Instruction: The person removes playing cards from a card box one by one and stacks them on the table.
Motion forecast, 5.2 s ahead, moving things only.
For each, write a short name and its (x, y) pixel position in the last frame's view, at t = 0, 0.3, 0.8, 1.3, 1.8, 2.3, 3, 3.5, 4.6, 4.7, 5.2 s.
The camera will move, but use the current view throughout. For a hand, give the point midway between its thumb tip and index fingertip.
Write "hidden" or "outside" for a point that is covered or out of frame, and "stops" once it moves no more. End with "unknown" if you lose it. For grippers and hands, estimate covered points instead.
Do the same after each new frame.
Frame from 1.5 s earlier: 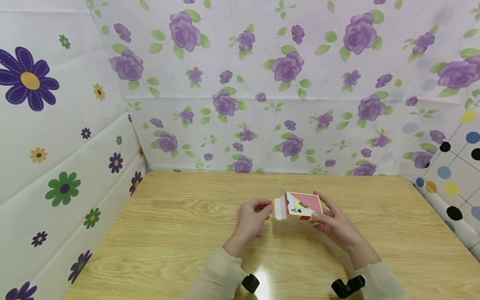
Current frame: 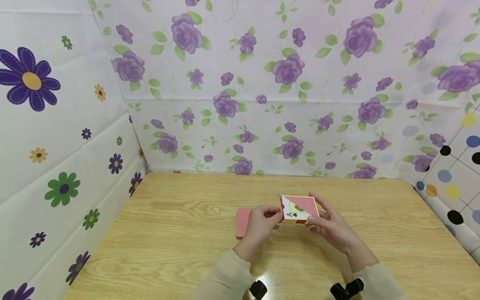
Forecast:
red-backed playing card: hidden hidden (280, 209) (278, 209) (277, 208) (277, 206) (275, 203) (272, 202) (261, 204) stops
left hand: (279, 210) (279, 210) (275, 211) (272, 209) (268, 207) (265, 205) (260, 201) (255, 199) (244, 195) stops

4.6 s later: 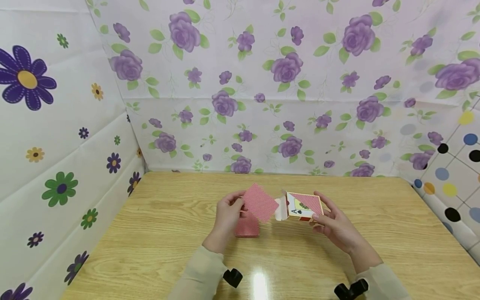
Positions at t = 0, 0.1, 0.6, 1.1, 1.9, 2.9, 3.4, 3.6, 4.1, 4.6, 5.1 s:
red-backed playing card: (259, 203) (259, 203) (256, 204) (254, 204) (246, 206) (245, 211) (245, 213) (245, 214) (245, 218) stops
left hand: (242, 194) (241, 194) (239, 193) (237, 192) (232, 190) (232, 197) (233, 198) (234, 199) (234, 203) stops

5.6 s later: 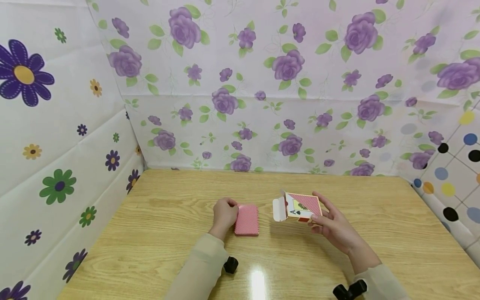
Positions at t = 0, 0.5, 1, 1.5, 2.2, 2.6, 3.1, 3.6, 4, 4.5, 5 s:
left hand: (235, 204) (235, 205) (235, 204) (236, 202) (243, 197) (249, 197) (254, 197) (262, 198) (269, 200) (275, 203) (280, 206)

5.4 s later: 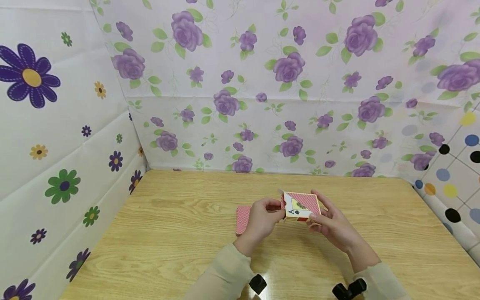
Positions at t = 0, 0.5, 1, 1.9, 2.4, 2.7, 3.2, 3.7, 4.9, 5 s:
red-backed playing card: hidden (281, 204) (279, 205) (278, 204) (276, 203) (274, 202) (271, 201) (269, 203) (257, 206) (255, 208)
left hand: (281, 207) (277, 205) (273, 204) (267, 201) (262, 197) (259, 196) (254, 195) (252, 196) (243, 191) (242, 191)

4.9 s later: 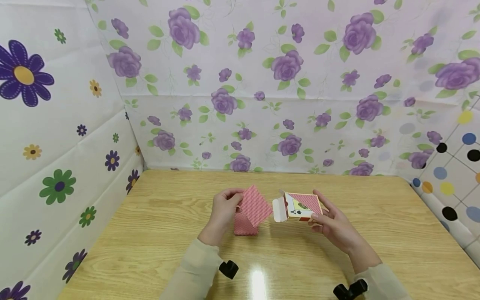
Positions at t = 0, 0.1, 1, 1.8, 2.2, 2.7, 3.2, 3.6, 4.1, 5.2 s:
red-backed playing card: (255, 206) (252, 206) (246, 207) (238, 210) (241, 211) (241, 214) (243, 215) (243, 216) stops
left hand: (241, 191) (240, 191) (238, 190) (235, 193) (234, 193) (234, 197) (235, 198) (235, 200) stops

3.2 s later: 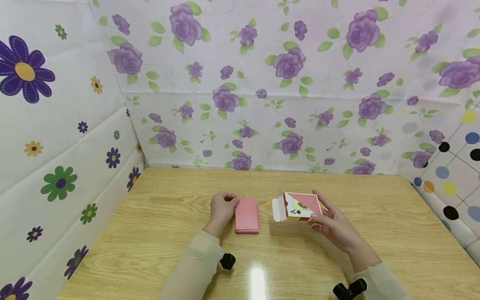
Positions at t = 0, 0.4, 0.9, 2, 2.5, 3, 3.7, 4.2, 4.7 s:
left hand: (236, 197) (236, 198) (237, 200) (238, 201) (236, 200) (235, 200) (241, 198) (250, 197) (261, 198)

